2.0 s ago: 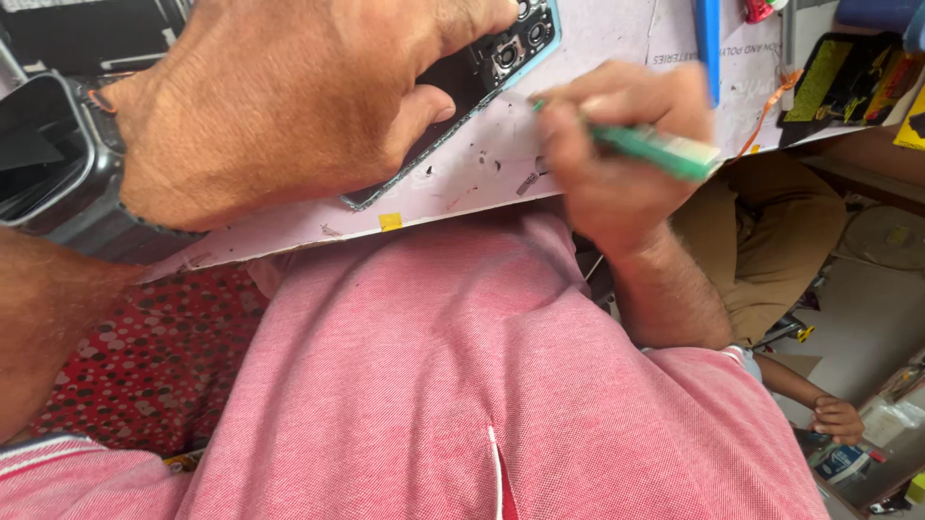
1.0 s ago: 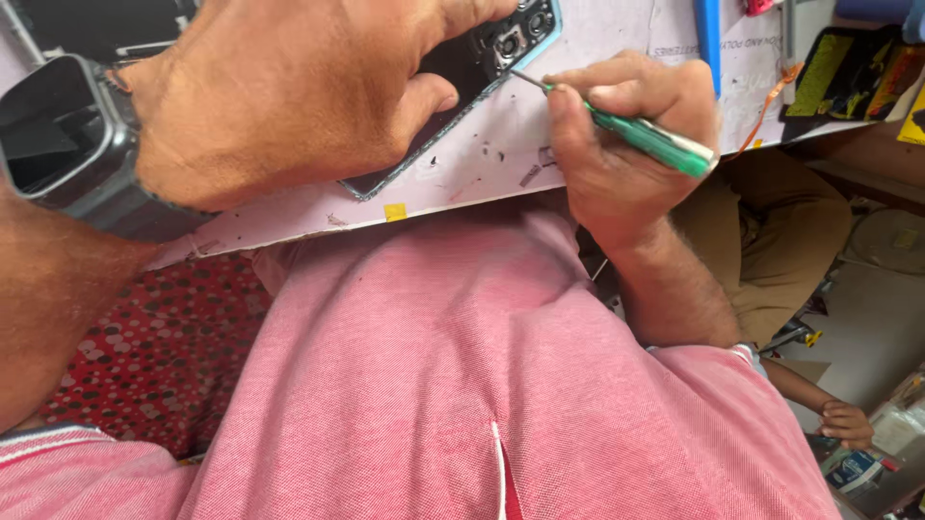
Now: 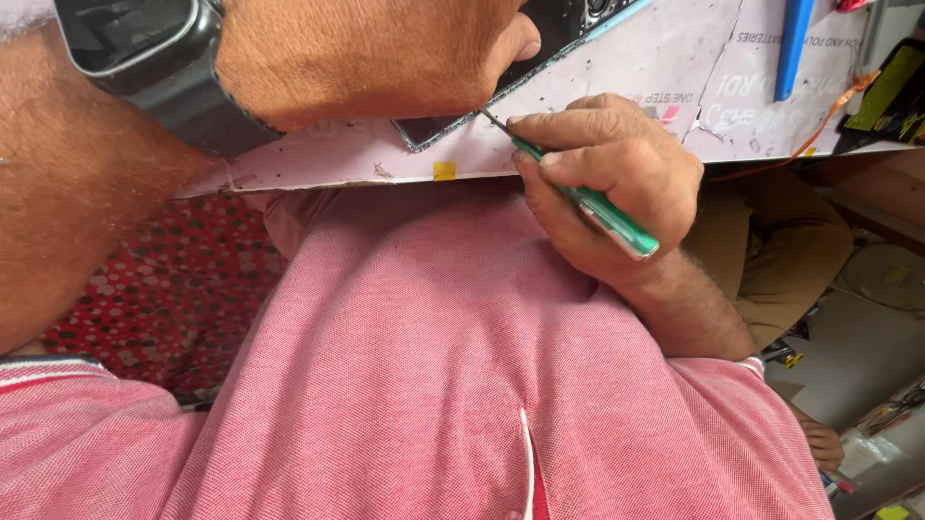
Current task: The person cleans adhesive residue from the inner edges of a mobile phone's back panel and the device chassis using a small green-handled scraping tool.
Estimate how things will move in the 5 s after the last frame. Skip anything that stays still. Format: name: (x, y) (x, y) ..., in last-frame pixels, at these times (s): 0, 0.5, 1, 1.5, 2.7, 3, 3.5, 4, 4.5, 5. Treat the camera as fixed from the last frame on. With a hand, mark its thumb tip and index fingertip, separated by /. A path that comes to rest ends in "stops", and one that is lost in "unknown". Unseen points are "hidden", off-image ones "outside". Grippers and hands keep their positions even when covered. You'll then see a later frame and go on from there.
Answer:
green-handled scraping tool: (571, 185) (577, 188) (565, 207) (543, 198) (605, 160) (557, 203) (578, 206) (561, 192) (532, 217) (524, 210)
left hand: (466, 94)/(511, 6) (467, 94)/(510, 6) (474, 91)/(513, 6) (474, 91)/(511, 6) (480, 91)/(512, 8) (482, 89)/(511, 6) (480, 89)/(506, 10) (453, 94)/(469, 15) (446, 91)/(457, 17) (449, 94)/(456, 19)
right hand: (518, 155)/(561, 164) (524, 145)/(569, 161) (511, 152)/(549, 173) (496, 158)/(542, 173) (555, 111)/(607, 126) (507, 161)/(546, 172) (522, 168)/(539, 178) (491, 154)/(536, 168) (472, 170)/(511, 174) (488, 184)/(503, 195)

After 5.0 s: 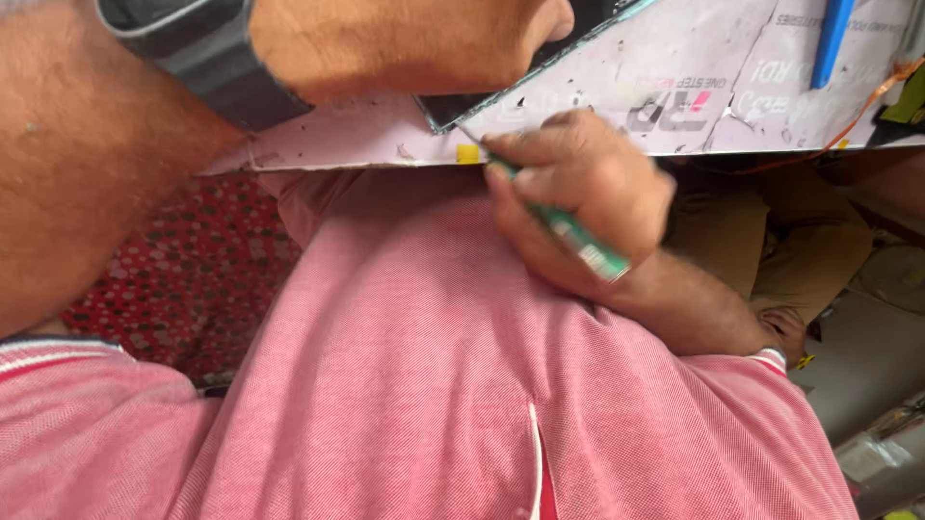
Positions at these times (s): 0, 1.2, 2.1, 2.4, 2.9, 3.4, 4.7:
green-handled scraping tool: (543, 207) (568, 201) (573, 204) (550, 200) (548, 201) (545, 206) (571, 201)
left hand: (474, 86)/(484, 10) (472, 84)/(477, 11) (472, 82)/(468, 11) stops
right hand: (506, 179)/(524, 191) (501, 147)/(546, 155) (508, 159)/(505, 150) (494, 161)/(496, 160) (497, 168)/(524, 186) (485, 164)/(538, 171) (509, 147)/(552, 163)

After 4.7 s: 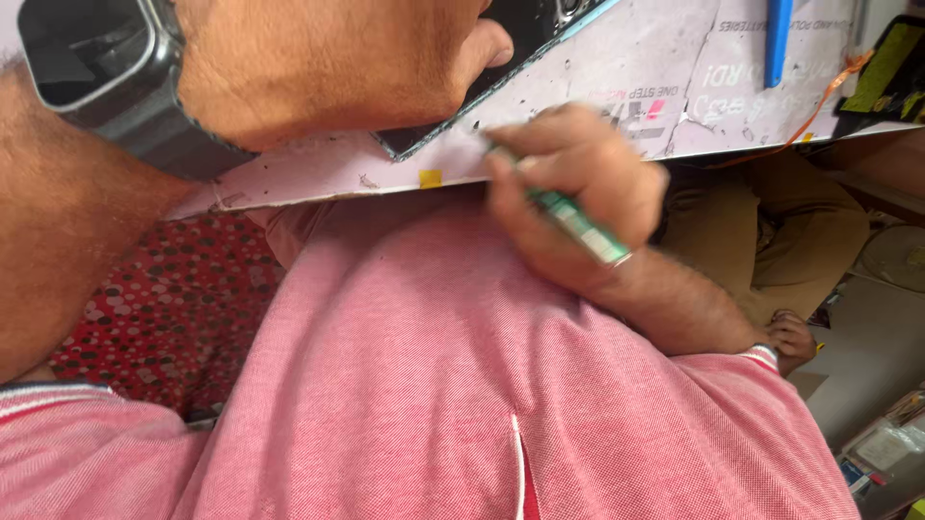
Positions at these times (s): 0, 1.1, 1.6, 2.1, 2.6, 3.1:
green-handled scraping tool: (551, 202) (543, 198) (579, 188) (605, 170) (624, 143) (579, 181)
right hand: (489, 156)/(529, 168) (507, 146)/(548, 160) (516, 140)/(561, 151) (544, 111)/(588, 125) (573, 86)/(619, 101) (534, 131)/(579, 152)

